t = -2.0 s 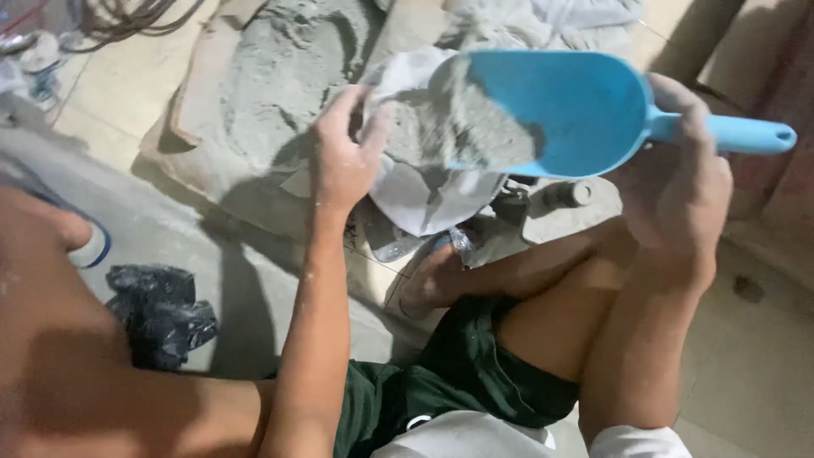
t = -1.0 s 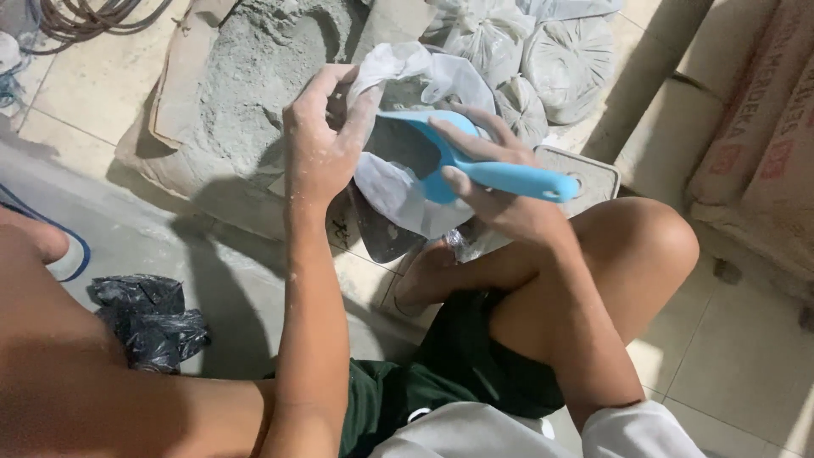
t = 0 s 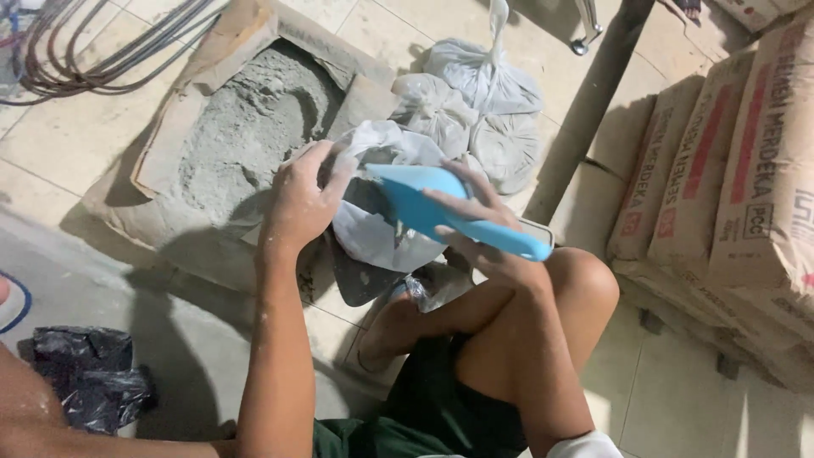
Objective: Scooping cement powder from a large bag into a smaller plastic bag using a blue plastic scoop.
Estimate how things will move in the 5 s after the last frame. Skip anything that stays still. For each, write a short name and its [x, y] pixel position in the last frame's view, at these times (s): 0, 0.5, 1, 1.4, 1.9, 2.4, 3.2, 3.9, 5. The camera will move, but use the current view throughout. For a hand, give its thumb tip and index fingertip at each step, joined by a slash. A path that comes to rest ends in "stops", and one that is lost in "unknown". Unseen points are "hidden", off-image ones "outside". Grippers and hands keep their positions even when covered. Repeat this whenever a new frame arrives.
blue plastic scoop: [432, 204] [513, 153] [238, 186] [261, 195] [250, 194] [241, 196] [491, 159] [458, 205] [454, 215]
left hand: [349, 157]/[349, 159] [269, 207]/[266, 206] [281, 250]/[277, 253] [266, 230]/[279, 246] [271, 229]/[281, 242] [246, 217]/[251, 227] [349, 208]/[326, 155] [362, 168]/[364, 160] [370, 185]/[366, 161]
right hand: [435, 231]/[425, 192] [572, 193]/[586, 137] [236, 185]/[245, 146] [264, 188]/[278, 165] [257, 182]/[284, 184] [272, 191]/[290, 189] [566, 200]/[534, 164] [491, 209]/[487, 181] [451, 240]/[451, 200]

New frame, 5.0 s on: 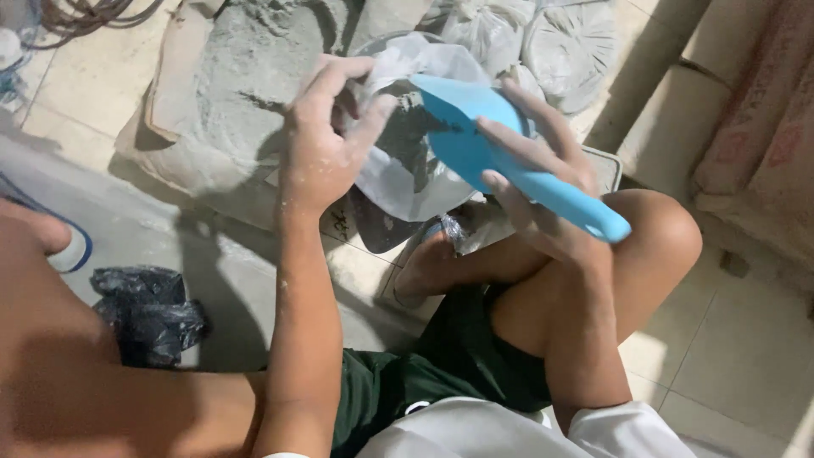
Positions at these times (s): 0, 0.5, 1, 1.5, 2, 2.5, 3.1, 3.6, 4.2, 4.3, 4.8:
blue plastic scoop: [490, 142] [496, 45] [272, 65] [261, 112] [194, 121] [192, 81] [435, 1] [528, 105] [443, 136] [448, 140] [476, 121]
white plastic bag with red logo: [417, 127] [412, 101] [412, 101] [412, 101] [412, 101] [412, 101] [412, 101] [396, 140] [391, 135] [387, 136] [384, 138]
left hand: [382, 105]/[376, 73] [273, 134]/[266, 131] [327, 162]/[327, 170] [293, 166]/[301, 168] [291, 161]/[295, 165] [249, 121]/[258, 133] [298, 96]/[270, 68] [336, 109]/[328, 79] [336, 81]/[323, 65] [337, 86]/[324, 66] [333, 142]/[297, 102]
right hand: [485, 176]/[486, 123] [561, 146]/[575, 96] [266, 80]/[251, 46] [255, 100]/[274, 88] [181, 107]/[244, 119] [246, 95]/[266, 60] [538, 44]/outside [632, 97]/[575, 63] [501, 129]/[488, 101] [505, 131]/[492, 104] [510, 131]/[519, 97]

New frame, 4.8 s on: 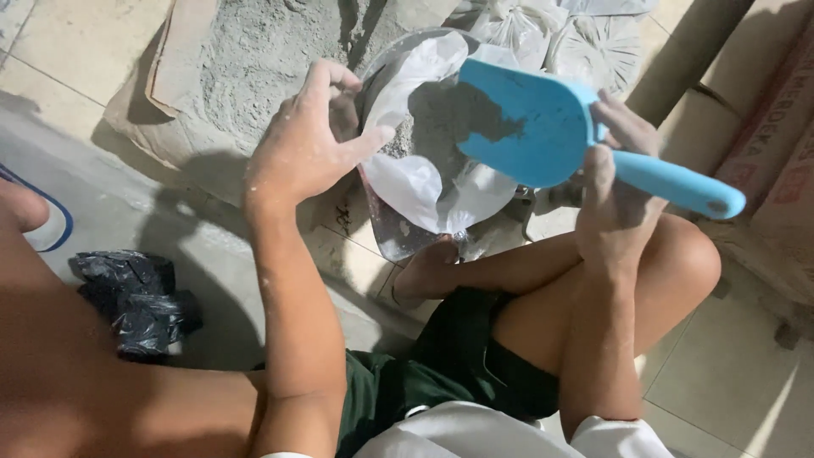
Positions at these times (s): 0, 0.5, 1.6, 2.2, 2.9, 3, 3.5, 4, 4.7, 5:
blue plastic scoop: [549, 131] [498, 148] [252, 67] [226, 59] [275, 103] [263, 103] [241, 113] [202, 81] [596, 43] [600, 105]
white plastic bag with red logo: [432, 134] [432, 134] [324, 140] [324, 140] [324, 140] [324, 140] [324, 140] [324, 140] [437, 127] [438, 122]
left hand: [386, 135]/[350, 87] [371, 159]/[361, 115] [271, 162]/[282, 177] [292, 146]/[309, 166] [281, 144]/[287, 160] [284, 140]/[296, 150] [276, 144]/[282, 158] [247, 127]/[252, 127] [396, 98]/[372, 34] [395, 76]/[388, 45]
right hand: [590, 146]/[597, 111] [501, 188]/[497, 158] [316, 101]/[363, 11] [241, 80]/[209, 60] [273, 86]/[297, 74] [250, 79]/[300, 93] [260, 115]/[297, 113] [297, 120]/[317, 61] [740, 106]/[690, 28] [721, 127]/[679, 75]

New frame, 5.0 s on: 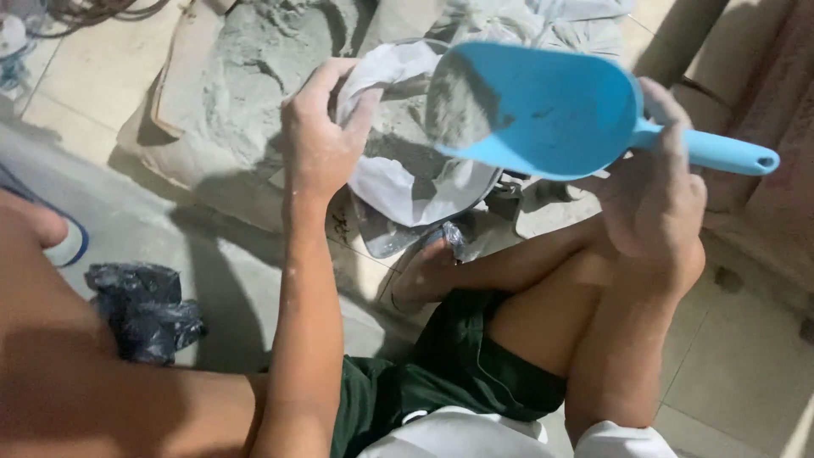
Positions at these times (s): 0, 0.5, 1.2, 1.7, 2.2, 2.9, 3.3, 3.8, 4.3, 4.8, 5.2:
blue plastic scoop: [566, 114] [468, 137] [500, 137] [611, 64] [254, 53] [262, 129] [232, 130] [220, 134] [210, 83] outside [567, 44]
left hand: [371, 97]/[362, 71] [377, 82]/[376, 68] [362, 83]/[363, 52] [303, 150]/[289, 114] [276, 169]/[280, 178] [267, 172]/[274, 189] [268, 164]/[280, 174] [274, 161]/[283, 162] [259, 154]/[268, 164] [312, 110]/[283, 83] [368, 112]/[342, 76]
right hand: [676, 128]/[639, 83] [537, 141]/[520, 111] [524, 189]/[518, 150] [729, 149]/[751, 73] [301, 94]/[316, 43] [268, 121]/[276, 104] [224, 118]/[273, 123] [248, 145]/[276, 129] [266, 119]/[288, 80] [480, 33]/outside [703, 99]/[649, 43]

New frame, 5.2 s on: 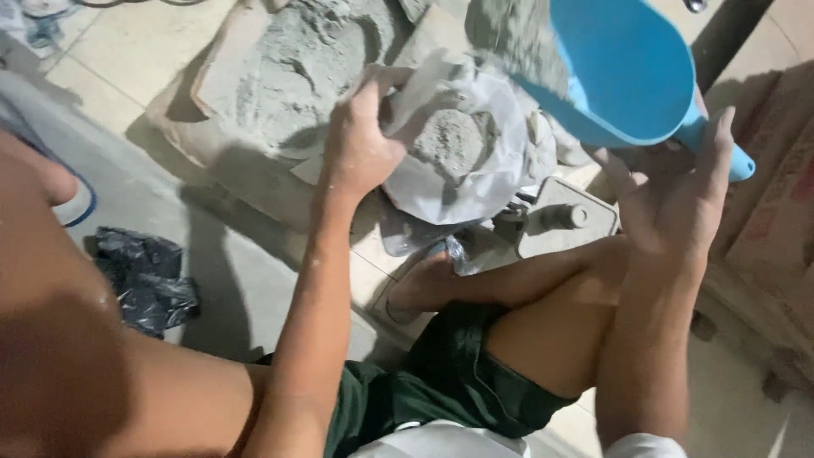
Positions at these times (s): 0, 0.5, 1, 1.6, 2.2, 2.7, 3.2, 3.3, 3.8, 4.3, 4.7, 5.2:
blue plastic scoop: [610, 74] [551, 157] [494, 145] [544, 139] [544, 120] [553, 109] [509, 124] [511, 128] [504, 143] [496, 151] [537, 129] [637, 68]
white plastic bag with red logo: [452, 140] [440, 152] [451, 153] [470, 154] [450, 149] [449, 141] [443, 150] [443, 150] [443, 150] [450, 154] [450, 154] [449, 133]
left hand: [429, 111]/[414, 76] [423, 93]/[421, 91] [423, 96]/[430, 80] [465, 156]/[461, 108] [498, 213]/[481, 200] [512, 207]/[525, 155] [559, 257]/[579, 233] [569, 257]/[569, 240] [565, 262]/[575, 247] [442, 125]/[424, 71] [393, 117]/[392, 95] [300, 107]/[286, 92]
right hand: [729, 126]/[678, 82] [653, 167]/[619, 145] [529, 171]/[534, 137] [574, 186]/[586, 137] [575, 152]/[575, 101] [593, 130]/[602, 82] [545, 131]/[535, 102] [550, 130]/[536, 104] [539, 149]/[519, 125] [529, 165]/[507, 133] [575, 143]/[571, 103] [770, 125]/[790, 63]

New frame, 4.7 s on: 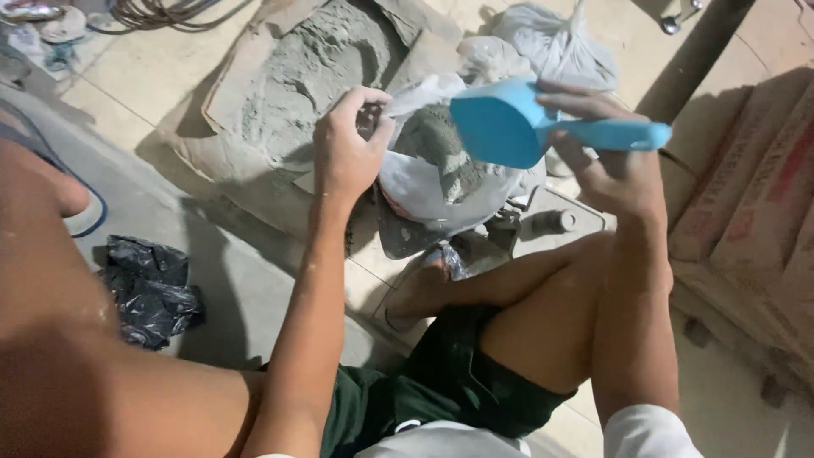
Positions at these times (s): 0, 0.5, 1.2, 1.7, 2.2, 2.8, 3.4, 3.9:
blue plastic scoop: [515, 125] [597, 67] [306, 108] [295, 126] [281, 112] [417, 52] [600, 126] [522, 146]
white plastic bag with red logo: [439, 155] [438, 137] [438, 137] [438, 137] [438, 137] [438, 137] [449, 150] [455, 147]
left hand: [385, 120]/[384, 100] [299, 115]/[286, 102] [336, 179]/[339, 192] [313, 170]/[318, 180] [307, 176]/[306, 184] [340, 115]/[336, 107] [421, 121]/[422, 89] [439, 103]/[437, 84]
right hand: [550, 136]/[543, 100] [709, 109]/[721, 56] [317, 102]/[327, 83] [319, 117]/[332, 108] [328, 130]/[336, 115] [537, 80]/[504, 47] [723, 155]/[678, 140] [596, 158]/[580, 147]

